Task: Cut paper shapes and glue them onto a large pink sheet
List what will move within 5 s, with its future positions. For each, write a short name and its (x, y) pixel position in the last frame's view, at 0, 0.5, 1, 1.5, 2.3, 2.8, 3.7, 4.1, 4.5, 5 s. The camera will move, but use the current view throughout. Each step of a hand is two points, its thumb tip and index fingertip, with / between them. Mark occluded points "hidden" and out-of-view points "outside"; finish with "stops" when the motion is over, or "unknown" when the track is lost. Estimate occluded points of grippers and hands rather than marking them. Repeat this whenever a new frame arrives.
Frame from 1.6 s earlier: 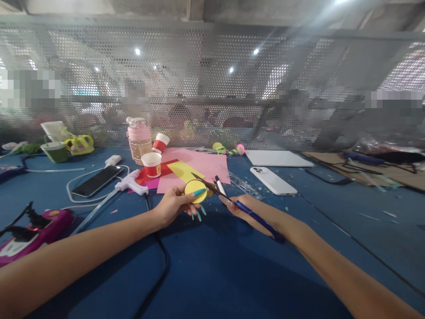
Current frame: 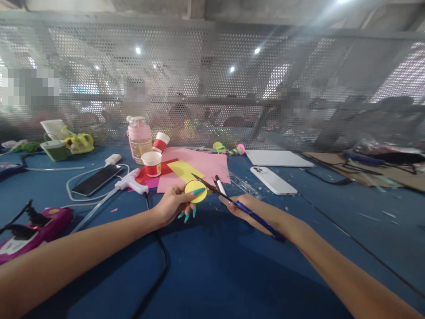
right hand: (221, 203)/(238, 216) (221, 203)/(237, 217) (219, 204)/(237, 216) (220, 203)/(237, 218) (219, 204)/(237, 216) (220, 204)/(239, 215) (220, 205)/(240, 215) (219, 206)/(240, 216) (222, 206)/(243, 216) (225, 204)/(248, 214)

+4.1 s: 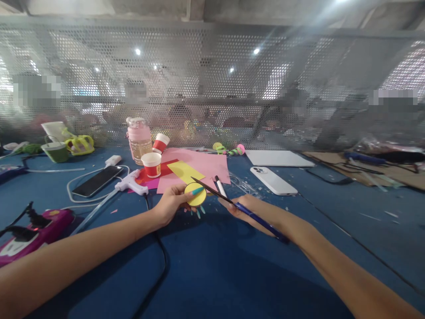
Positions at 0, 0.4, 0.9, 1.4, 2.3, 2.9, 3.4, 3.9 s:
blue-handled scissors: (230, 201) (232, 202) (236, 203) (236, 196) (231, 191) (229, 197) (228, 203) (227, 201)
yellow paper circle: (195, 194) (196, 195) (196, 197) (197, 195) (196, 186) (201, 184) stops
yellow paper scrap with round hole: hidden hidden (213, 198) (208, 202) (198, 209) stops
left hand: (200, 195)/(200, 194) (201, 195)/(200, 195) (202, 196)/(202, 198) (203, 195)/(201, 196) (201, 188)/(196, 189) (204, 184)/(200, 192) (203, 184)/(203, 189) (205, 184)/(207, 186)
right hand: (219, 207)/(240, 216) (221, 207)/(243, 217) (225, 205)/(248, 214) (224, 197)/(245, 210) (230, 187)/(233, 207) unknown

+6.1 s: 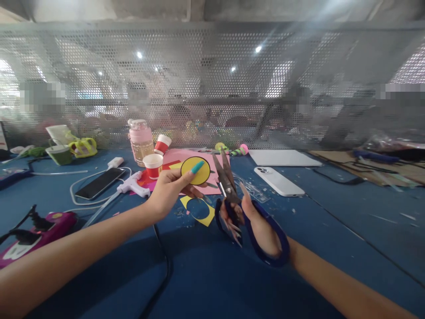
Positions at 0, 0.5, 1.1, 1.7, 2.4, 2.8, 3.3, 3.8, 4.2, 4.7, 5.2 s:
blue-handled scissors: (233, 198) (233, 194) (233, 195) (245, 182) (252, 180) (251, 179) (248, 183) (248, 186) (239, 192) (231, 205) (231, 206)
yellow paper circle: (195, 171) (187, 173) (185, 176) (185, 176) (201, 206) (199, 208) (195, 204) (189, 181) (196, 177) (200, 181) (203, 177)
left hand: (201, 170)/(203, 179) (193, 179)/(188, 163) (194, 188)/(184, 165) (196, 190)/(186, 165) (197, 194)/(197, 189) (199, 216)/(203, 190) (196, 216)/(203, 192) (188, 170)/(192, 183) (208, 178)/(200, 174) (207, 173)/(204, 179) (210, 179)/(203, 179)
right hand: (243, 193)/(226, 220) (241, 183)/(229, 214) (239, 181)/(227, 214) (241, 174)/(240, 199) (241, 176)/(245, 195) (241, 177)/(244, 196) (238, 179)/(243, 199) (240, 182)/(238, 202) (239, 194)/(224, 210) (234, 209)/(225, 227) (233, 211)/(222, 229)

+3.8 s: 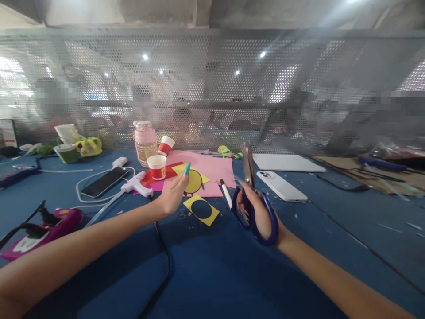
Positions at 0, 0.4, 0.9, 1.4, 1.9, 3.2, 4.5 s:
blue-handled scissors: (250, 188) (241, 194) (233, 206) stops
yellow paper circle: (192, 182) (200, 178) (203, 182) (206, 178) (209, 179) (209, 184) (208, 183)
left hand: (191, 171)/(195, 184) (211, 179)/(203, 175) (210, 174)/(207, 180) (214, 180)/(206, 180) (215, 187)/(209, 184) (218, 187)/(214, 186) (219, 186)/(215, 187)
right hand: (242, 184)/(240, 204) (241, 196)/(226, 211) (236, 210)/(226, 228) (235, 212)/(223, 230) (235, 210)/(223, 227) (236, 214)/(225, 229) (238, 214)/(228, 229)

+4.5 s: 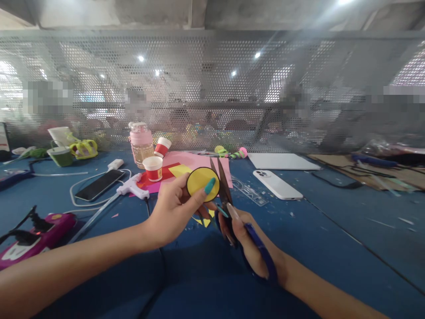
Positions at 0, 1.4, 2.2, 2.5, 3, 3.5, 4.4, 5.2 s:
blue-handled scissors: (228, 211) (229, 209) (230, 208) (230, 208) (229, 208) (229, 206) (231, 205) (232, 202)
yellow paper circle: (203, 184) (200, 184) (202, 188) (201, 188) (200, 189) (199, 187) (198, 178) (194, 173)
left hand: (214, 188)/(210, 188) (211, 187)/(207, 188) (212, 190)/(207, 192) (211, 191)/(206, 191) (211, 191)/(207, 190) (209, 189)/(208, 186) (205, 176)/(200, 189) (196, 170)/(196, 167)

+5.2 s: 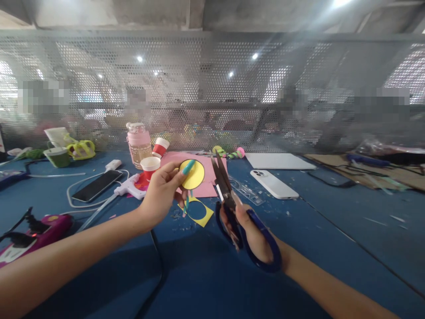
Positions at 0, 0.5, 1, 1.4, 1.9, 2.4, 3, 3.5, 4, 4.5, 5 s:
blue-handled scissors: (228, 202) (228, 202) (237, 197) (236, 198) (234, 198) (230, 202) (229, 202) (229, 202) (229, 202) (229, 202) (231, 199)
yellow paper circle: (191, 174) (199, 193) (206, 206) (207, 205) (203, 182) (203, 181) (202, 182) (202, 182) (202, 183) (200, 182) (192, 174)
left hand: (193, 171)/(193, 167) (201, 186)/(197, 170) (208, 192)/(202, 183) (211, 202)/(204, 191) (208, 195)/(202, 170) (209, 192)/(195, 174) (212, 192)/(198, 175) (211, 193)/(199, 177) (212, 193)/(199, 178) (208, 191)/(194, 176) (199, 183)/(194, 167)
right hand: (235, 203)/(226, 224) (231, 204)/(227, 228) (215, 206)/(217, 212) (216, 205)/(215, 208) (227, 199)/(221, 215) (226, 206)/(223, 224) (222, 204)/(224, 222) (223, 206)/(223, 221) (222, 204)/(226, 222) (221, 205)/(221, 219) (217, 196)/(228, 209)

